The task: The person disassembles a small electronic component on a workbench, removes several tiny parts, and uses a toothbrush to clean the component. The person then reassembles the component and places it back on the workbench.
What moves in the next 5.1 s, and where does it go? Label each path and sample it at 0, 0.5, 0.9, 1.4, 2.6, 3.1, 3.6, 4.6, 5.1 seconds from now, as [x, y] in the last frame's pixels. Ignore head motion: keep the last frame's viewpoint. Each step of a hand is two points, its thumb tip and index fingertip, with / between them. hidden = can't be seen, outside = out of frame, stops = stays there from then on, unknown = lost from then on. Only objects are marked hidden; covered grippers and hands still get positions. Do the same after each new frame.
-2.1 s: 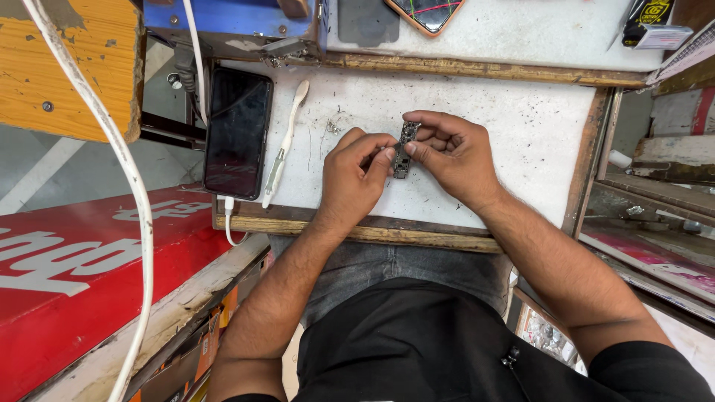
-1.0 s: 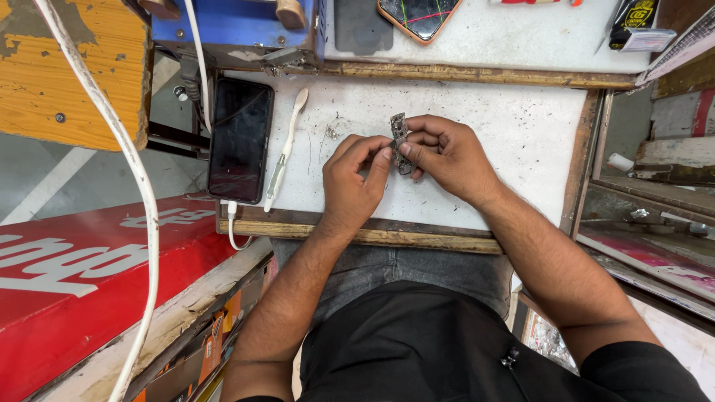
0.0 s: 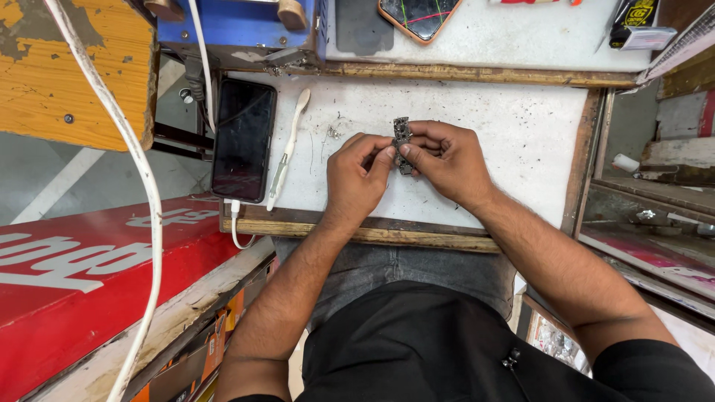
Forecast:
small narrow circuit board: [403, 145] [405, 141] [407, 136] [407, 138] [412, 163] [390, 166] [390, 160] stops
white toothbrush: [289, 148] [289, 148] [289, 148] [289, 148] [289, 148] [289, 148] [293, 150] [361, 165] [374, 166]
small flat gray blade: hidden hidden hidden hidden hidden [319, 147] [303, 160] stops
left hand: [390, 149]/[393, 142] [396, 151]/[399, 147] [350, 146]/[350, 136] [313, 144]/[314, 134] [370, 171]/[374, 173] [321, 164]/[319, 140] [294, 163]/[281, 149] [360, 211]/[365, 163] [363, 207]/[366, 163]
right hand: [406, 148]/[402, 129] [409, 145]/[405, 125] [413, 141]/[409, 117] [413, 142]/[408, 127] [421, 170]/[415, 153] [416, 139]/[412, 142] [396, 172]/[405, 157] [407, 177]/[415, 166] [405, 176]/[416, 167]

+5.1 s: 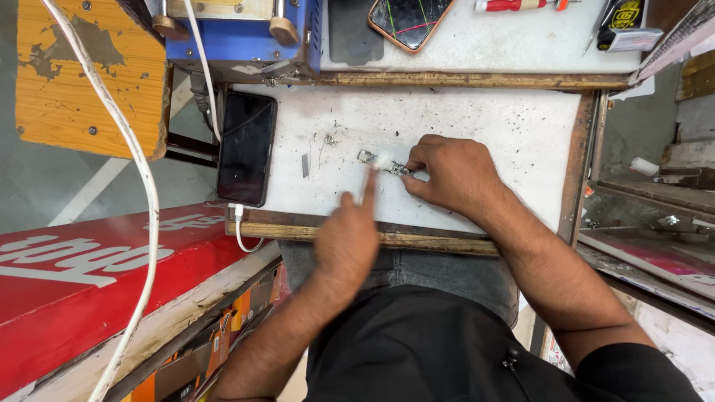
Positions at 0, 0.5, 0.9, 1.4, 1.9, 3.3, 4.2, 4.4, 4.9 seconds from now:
white toothbrush: [374, 171] [384, 176] [362, 169] [390, 182] [351, 171] [384, 167] [388, 172] [376, 175] [274, 161]
left hand: [366, 211]/[368, 169] [369, 213]/[376, 167] [366, 219]/[368, 173] [378, 218]/[383, 174] [353, 217]/[354, 172] [363, 206]/[376, 165] [375, 216]/[388, 175] [363, 224]/[377, 184] [291, 181]/[276, 155]
right hand: [406, 181]/[417, 172] [409, 180]/[420, 169] [408, 181]/[417, 171] [408, 181]/[420, 169] [412, 182]/[421, 171] [406, 185]/[413, 164] [405, 181]/[417, 167] [406, 184]/[415, 161] [390, 172]/[383, 139]

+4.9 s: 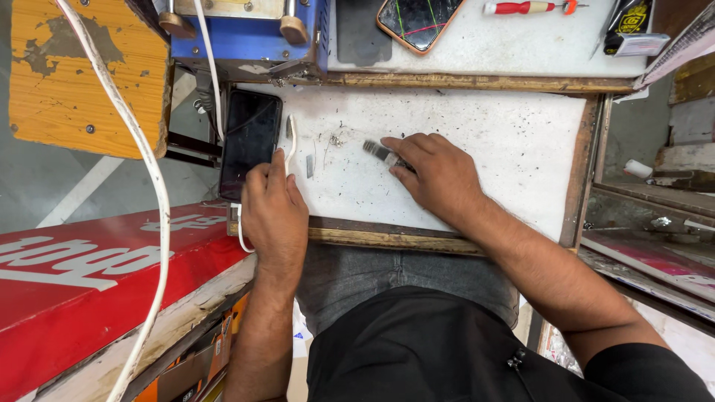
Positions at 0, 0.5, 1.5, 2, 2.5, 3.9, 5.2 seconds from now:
small narrow circuit board: [387, 155] [400, 149] [401, 149] [403, 156] stops
small flat gray blade: [309, 165] [335, 161] [391, 153] [389, 160] [392, 156] [390, 163] [397, 162]
left hand: [292, 181]/[278, 155] [313, 176]/[302, 155] [383, 156]/[390, 148] [382, 162]/[381, 154] [386, 164]/[385, 150] [386, 168]/[391, 163] [395, 166]/[399, 167]
right hand: [392, 173]/[386, 140] [408, 151]/[398, 121] [407, 160]/[395, 145] [405, 169]/[397, 154] [407, 168]/[396, 146] [409, 169]/[405, 133] [411, 165]/[411, 158]

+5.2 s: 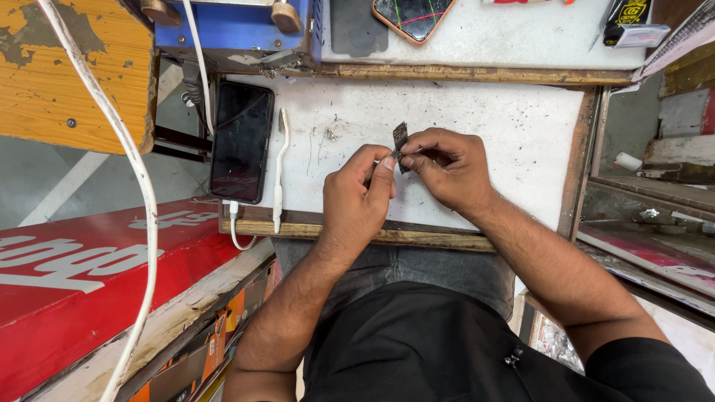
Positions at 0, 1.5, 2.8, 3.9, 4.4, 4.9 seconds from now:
small narrow circuit board: [401, 147] [393, 146] [397, 141] [382, 148] [396, 136] [352, 133]
small flat gray blade: [393, 156] [389, 151] [353, 162] hidden hidden [383, 170]
left hand: [391, 160]/[395, 161] [382, 157]/[378, 153] [345, 168]/[348, 158] [379, 135]/[380, 152] [386, 145]/[384, 130] [340, 131]/[349, 137]
right hand: [407, 159]/[407, 152] [402, 156]/[405, 144] [405, 152]/[404, 141] [397, 158]/[400, 157] [396, 154]/[400, 142] [406, 144]/[408, 143]

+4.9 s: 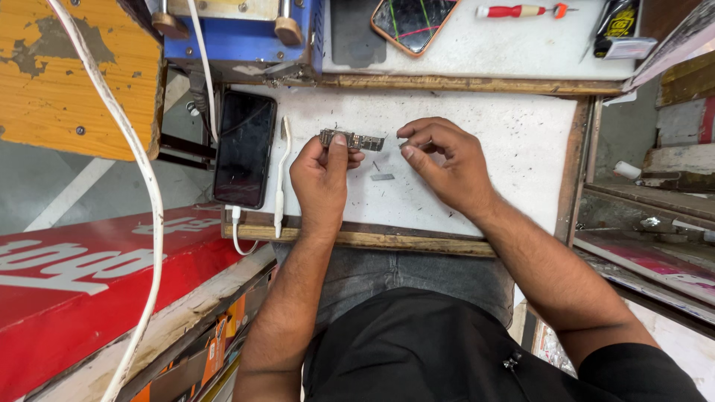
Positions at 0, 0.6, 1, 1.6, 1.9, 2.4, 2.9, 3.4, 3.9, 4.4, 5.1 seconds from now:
small narrow circuit board: [352, 141] [374, 158] [376, 165] [377, 170] [379, 172] [350, 186] [378, 178] [393, 170] stops
small square silver shield plate: [404, 145] [401, 136] [398, 130] stops
tiny gray metal cover: hidden hidden hidden hidden hidden [399, 148] [380, 135] stops
left hand: [341, 139]/[349, 144] [364, 159]/[361, 157] [373, 163]/[369, 161] [372, 167]/[368, 166] [372, 170]/[368, 168] [343, 184]/[343, 172] [367, 180]/[367, 173] [378, 182]/[384, 169] [386, 179]/[383, 165] [388, 176]/[381, 164] [377, 152]/[377, 144]
right hand: [405, 152]/[407, 150] [392, 170]/[390, 142] [392, 171]/[392, 155] [392, 172]/[393, 164] [400, 158]/[399, 155] [406, 155]/[404, 144] [399, 171]/[387, 156] [404, 167]/[394, 145] [407, 160]/[399, 137] [402, 161]/[397, 137] [411, 150]/[403, 127]

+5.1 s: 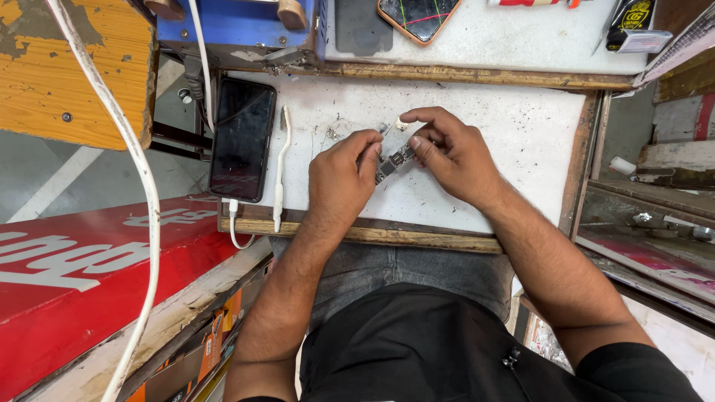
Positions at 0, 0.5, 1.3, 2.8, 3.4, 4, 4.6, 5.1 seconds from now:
small narrow circuit board: [397, 160] [405, 147] [402, 141] [401, 139] [473, 107] [463, 106] [461, 106] [455, 110]
left hand: [378, 145]/[378, 136] [392, 160]/[389, 141] [376, 146]/[371, 141] [383, 143]/[387, 136] [370, 160]/[379, 153] [381, 139]/[374, 131] [406, 176]/[415, 163] [400, 184]/[417, 161]
right hand: [412, 143]/[405, 119] [415, 136]/[413, 110] [422, 128]/[421, 105] [421, 135]/[426, 110] [479, 92]/[479, 92] [465, 93]/[464, 91] [461, 95]/[461, 91] [456, 104]/[455, 92]

